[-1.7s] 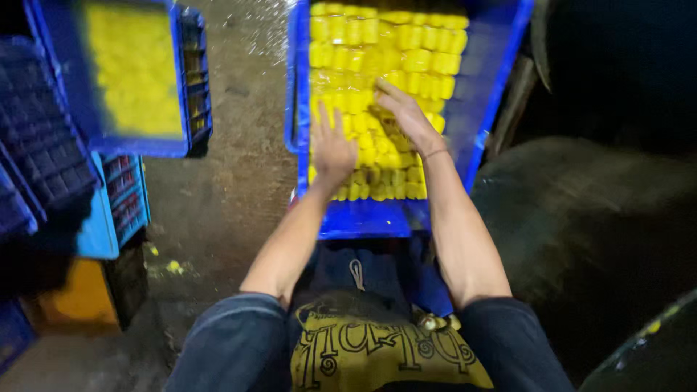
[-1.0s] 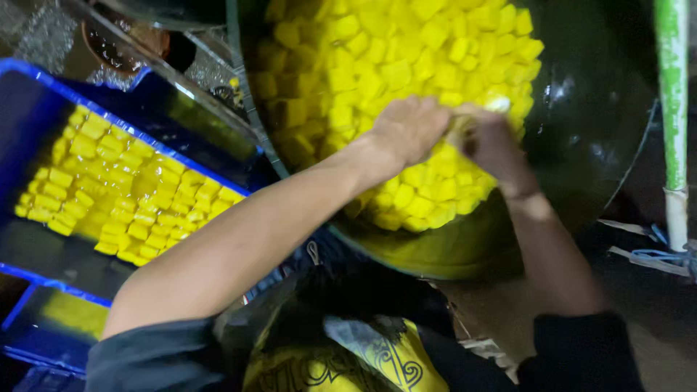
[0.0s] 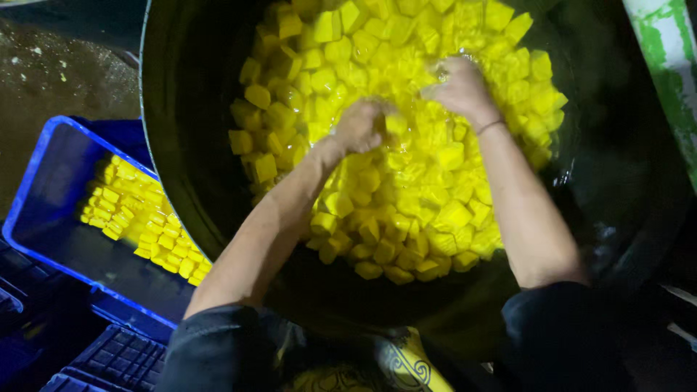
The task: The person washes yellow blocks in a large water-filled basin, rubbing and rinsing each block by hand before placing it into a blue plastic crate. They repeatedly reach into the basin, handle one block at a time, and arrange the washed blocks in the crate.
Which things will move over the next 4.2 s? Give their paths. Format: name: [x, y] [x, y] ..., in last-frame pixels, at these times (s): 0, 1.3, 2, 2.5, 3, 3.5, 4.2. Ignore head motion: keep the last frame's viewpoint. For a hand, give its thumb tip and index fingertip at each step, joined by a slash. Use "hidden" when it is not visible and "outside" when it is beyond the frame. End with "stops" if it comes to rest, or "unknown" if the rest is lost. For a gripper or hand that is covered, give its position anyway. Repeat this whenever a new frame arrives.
stack of yellow blocks: [394, 124] hidden [205, 223] [182, 191] hidden hidden hidden
right hand: [424, 90]/[425, 73] [419, 155]/[414, 142] [181, 259]/[167, 228] [173, 202]/[169, 167] [197, 246]/[194, 224] [427, 212]/[422, 191] [406, 107]/[418, 98]

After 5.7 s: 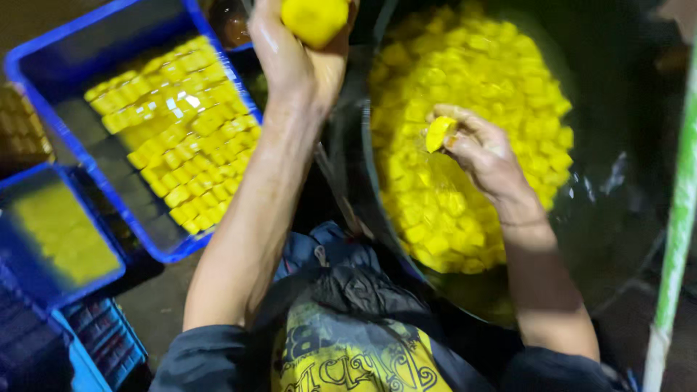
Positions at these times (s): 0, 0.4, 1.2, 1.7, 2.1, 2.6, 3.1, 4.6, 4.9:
stack of yellow blocks: [315, 17] [246, 132] [157, 146] hidden hidden hidden hidden hidden hidden
stack of yellow blocks: hidden hidden hidden hidden hidden [423, 187] hidden hidden [293, 103]
left hand: outside [236, 114]/[258, 97] [210, 162]/[191, 147] [255, 58]/[225, 28] [397, 208]/[413, 202] [408, 186]/[426, 184] [420, 170]/[439, 164] unknown
right hand: [450, 142]/[442, 113] [228, 150]/[217, 85] [121, 146]/[136, 111] [264, 203]/[262, 186] [453, 212]/[458, 197] [481, 181]/[477, 176] [459, 116]/[455, 99] [401, 100]/[394, 83] [331, 173]/[330, 130]

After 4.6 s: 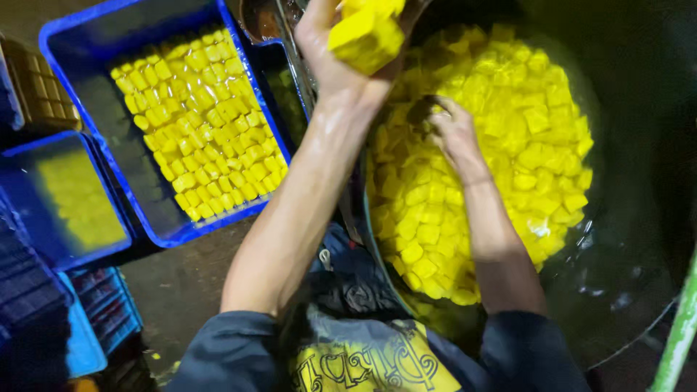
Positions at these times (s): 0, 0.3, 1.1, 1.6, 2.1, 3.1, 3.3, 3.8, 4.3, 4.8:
stack of yellow blocks: hidden [313, 104] [197, 188] hidden hidden hidden hidden hidden hidden hidden
stack of yellow blocks: hidden hidden hidden hidden hidden [477, 129] [481, 137] [492, 130] [413, 145] [308, 164]
right hand: [428, 111]/[423, 92] [343, 186]/[347, 139] [186, 211]/[205, 192] [277, 254]/[277, 222] [444, 211]/[441, 190] [521, 150]/[526, 138] [513, 156]/[519, 145] [518, 128]/[516, 120] [453, 157]/[451, 141] [289, 194]/[292, 131]

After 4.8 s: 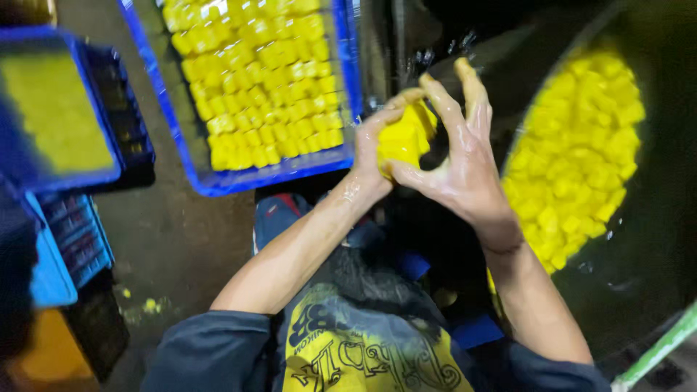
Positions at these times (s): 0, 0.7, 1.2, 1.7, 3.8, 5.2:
stack of yellow blocks: [405, 138] [306, 144] hidden hidden hidden hidden
stack of yellow blocks: hidden hidden hidden hidden [549, 11] [260, 145]
left hand: [389, 105]/[419, 90] [304, 129]/[309, 142] [516, 143]/[529, 128] [417, 186]/[419, 176] outside [255, 127]/[243, 128]
right hand: [393, 169]/[418, 103] [282, 152]/[294, 131] [533, 215]/[536, 201] [464, 187]/[465, 175] [519, 109]/[517, 94] [265, 141]/[268, 115]

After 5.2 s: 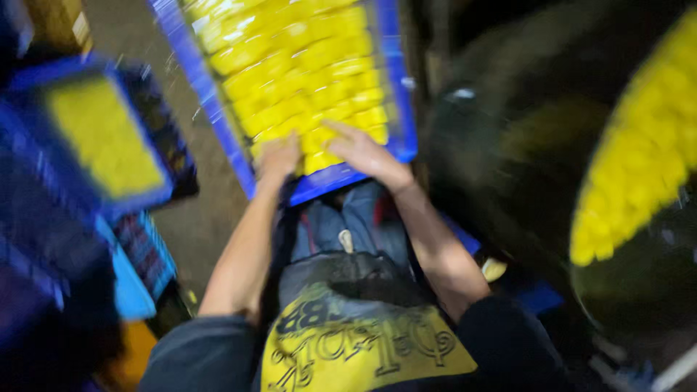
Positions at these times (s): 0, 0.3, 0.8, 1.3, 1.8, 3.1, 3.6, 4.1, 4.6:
stack of yellow blocks: hidden hidden hidden hidden [580, 79] outside [438, 143] [339, 133] hidden
left hand: [300, 129]/[286, 130] [496, 80]/[491, 50] [452, 170]/[452, 168] [537, 96]/[528, 92] [575, 86]/[587, 80] outside [412, 96]/[445, 83] [307, 90]/[320, 89] [425, 53]/[411, 27]
right hand: [323, 147]/[318, 118] [598, 212]/[615, 179] [491, 159]/[497, 148] [613, 70]/[623, 75] [646, 66]/[646, 56] [619, 141]/[621, 122] [426, 173]/[439, 100] [327, 136]/[345, 111] [469, 213]/[479, 179]

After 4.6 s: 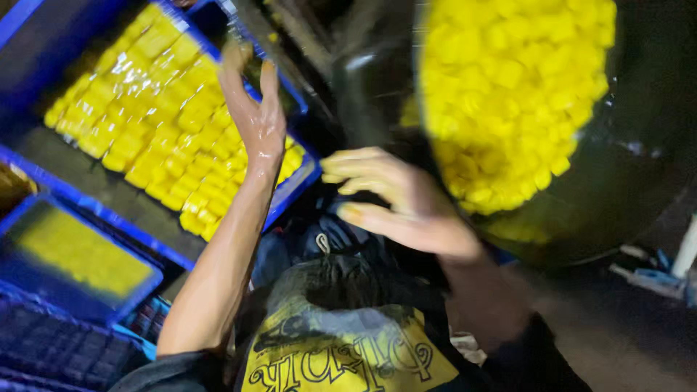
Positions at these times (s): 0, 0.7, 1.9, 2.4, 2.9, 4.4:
stack of yellow blocks: hidden hidden [493, 34] outside outside hidden
left hand: [270, 71]/[244, 53] [396, 147]/[406, 135] [485, 7]/outside outside outside [231, 168]/[187, 168]
right hand: [357, 218]/[349, 182] [453, 170]/[450, 161] [501, 36]/[507, 18] [483, 85]/[485, 81] [474, 111]/[459, 85] [215, 203]/[204, 176]

